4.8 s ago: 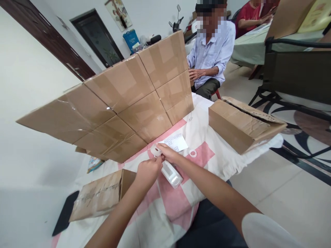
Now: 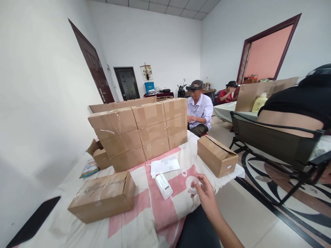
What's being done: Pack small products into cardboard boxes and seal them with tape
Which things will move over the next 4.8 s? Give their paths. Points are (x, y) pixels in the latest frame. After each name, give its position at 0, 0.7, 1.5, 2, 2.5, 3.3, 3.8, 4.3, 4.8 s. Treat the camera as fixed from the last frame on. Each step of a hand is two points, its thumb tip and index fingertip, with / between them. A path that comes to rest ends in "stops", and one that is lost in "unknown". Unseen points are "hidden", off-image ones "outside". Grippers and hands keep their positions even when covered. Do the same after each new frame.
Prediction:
clear tape roll: (192, 184) (197, 187) (195, 185) (215, 183) (185, 169) (124, 148) (117, 148) (118, 148) (120, 144)
small white plastic tape core: (184, 174) (184, 174) (184, 174) (182, 172) (181, 170) (107, 146) (105, 146) (113, 146) (109, 146)
right hand: (194, 180)/(194, 178) (199, 183)/(198, 181) (197, 180)/(197, 180) (215, 177)/(215, 177) (191, 165)/(183, 163) (121, 153)/(123, 142) (120, 155)/(114, 140) (119, 155)/(115, 138) (123, 149)/(122, 133)

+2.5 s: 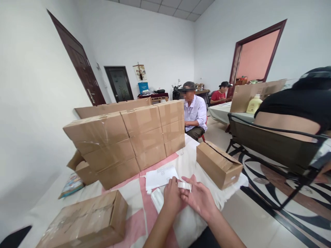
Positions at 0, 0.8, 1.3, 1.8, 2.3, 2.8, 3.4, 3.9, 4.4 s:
clear tape roll: (186, 186) (110, 166) (101, 165) (102, 166) (105, 161) (177, 157) (171, 161) (161, 171) (158, 174)
small white plastic tape core: (180, 185) (84, 166) (83, 166) (95, 165) (89, 166) (148, 177) (148, 189) (151, 174) (155, 174)
left hand: (179, 190)/(180, 187) (92, 169)/(88, 166) (92, 171)/(90, 163) (101, 171)/(99, 162) (93, 172)/(90, 164) (153, 181)/(155, 173) (146, 195)/(152, 192) (153, 177)/(153, 170) (157, 179)/(157, 173)
right hand: (193, 182)/(183, 179) (106, 173)/(109, 158) (106, 174)/(98, 156) (104, 174)/(98, 153) (108, 167)/(108, 147) (179, 160)/(181, 151) (173, 164)/(174, 154) (164, 176)/(158, 166) (161, 179)/(154, 169)

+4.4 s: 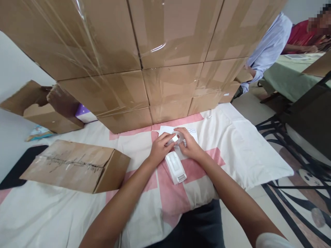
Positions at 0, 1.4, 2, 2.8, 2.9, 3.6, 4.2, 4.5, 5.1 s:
clear tape roll: (179, 138) (171, 140) (173, 138) (175, 139) (175, 138) (175, 138) (173, 138) stops
small white plastic tape core: (175, 138) (170, 141) (170, 138) (168, 139) (168, 138) (167, 138) (166, 138) hidden hidden
left hand: (175, 142)/(176, 135) (175, 144)/(172, 139) (175, 141)/(174, 132) (172, 141)/(171, 137) (172, 141)/(173, 135) (173, 140)/(174, 138) (174, 139)/(172, 131) (175, 141)/(172, 136) (175, 141)/(170, 138)
right hand: (181, 144)/(174, 131) (175, 145)/(168, 134) (178, 143)/(173, 129) (175, 143)/(176, 128) (175, 143)/(176, 128) (176, 142)/(177, 127) (175, 143)/(176, 129) (176, 143)/(173, 131) (178, 143)/(170, 132)

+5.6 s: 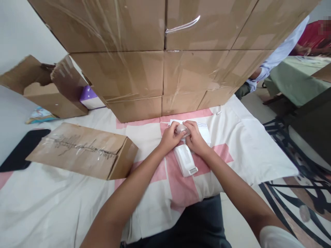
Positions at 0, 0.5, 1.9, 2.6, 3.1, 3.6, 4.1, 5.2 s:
clear tape roll: (181, 131) (171, 123) (190, 137) (186, 144) (186, 151) (186, 152) stops
left hand: (186, 132)/(181, 130) (174, 120)/(169, 122) (191, 141)/(188, 131) (178, 146)/(187, 142) (180, 162)/(192, 143) (188, 164)/(192, 147) (187, 160)/(193, 142) (189, 181)/(189, 145)
right hand: (188, 135)/(182, 123) (187, 133)/(183, 133) (220, 163)/(216, 156) (204, 173)/(196, 167) (203, 165)/(201, 158) (204, 163)/(202, 158) (201, 165)/(199, 159) (203, 165)/(200, 160)

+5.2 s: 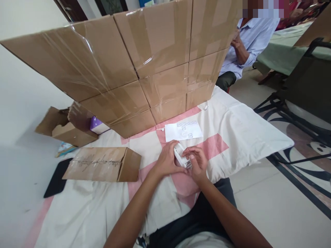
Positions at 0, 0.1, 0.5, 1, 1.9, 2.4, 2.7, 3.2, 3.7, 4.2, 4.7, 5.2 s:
left hand: (188, 172)/(181, 142) (190, 172)/(178, 143) (187, 168)/(179, 144) (188, 168)/(180, 145) (188, 169)/(177, 146) (188, 174)/(177, 145) (188, 173)/(177, 144) (188, 172)/(178, 145) (187, 171)/(180, 146) (187, 170)/(180, 147) (185, 172)/(180, 147) (182, 174)/(180, 150)
right hand: (191, 154)/(189, 151) (192, 153)/(189, 150) (191, 154)/(190, 152) (194, 157)/(195, 153) (194, 183)/(194, 169) (189, 170)/(193, 179) (185, 173)/(187, 177) (187, 172)/(191, 176) (187, 171)/(199, 180) (186, 170)/(195, 176) (191, 175)/(194, 181) (186, 180)/(186, 171)

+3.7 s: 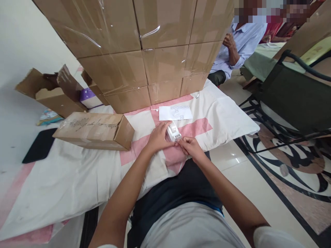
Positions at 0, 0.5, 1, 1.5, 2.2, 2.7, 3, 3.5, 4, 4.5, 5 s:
long taped cardboard box with writing: (95, 131) (95, 131) (95, 131) (95, 131) (95, 131) (95, 131) (95, 131) (102, 131) (103, 140) (111, 147) (179, 139)
strip of clear tape: hidden (178, 146) (179, 148) (177, 150) (170, 159) (155, 160) (141, 181) (18, 195) (69, 170) (95, 162) (45, 164)
left hand: (177, 143)/(173, 122) (177, 142)/(173, 122) (175, 144)/(173, 122) (173, 144)/(173, 123) (159, 152)/(157, 158) (157, 176)/(157, 173) (135, 191)/(132, 198) outside/(10, 190) (66, 162)/(69, 157) (92, 156)/(89, 148) (39, 157)/(23, 152)
right hand: (178, 139)/(186, 147) (177, 139)/(184, 144) (181, 142)/(182, 149) (176, 146)/(176, 142) (174, 162)/(165, 158) (161, 180)/(147, 177) (149, 177)/(141, 162) (107, 152)/(120, 112) (117, 148)/(127, 112) (127, 155)/(131, 120) (210, 151)/(218, 113)

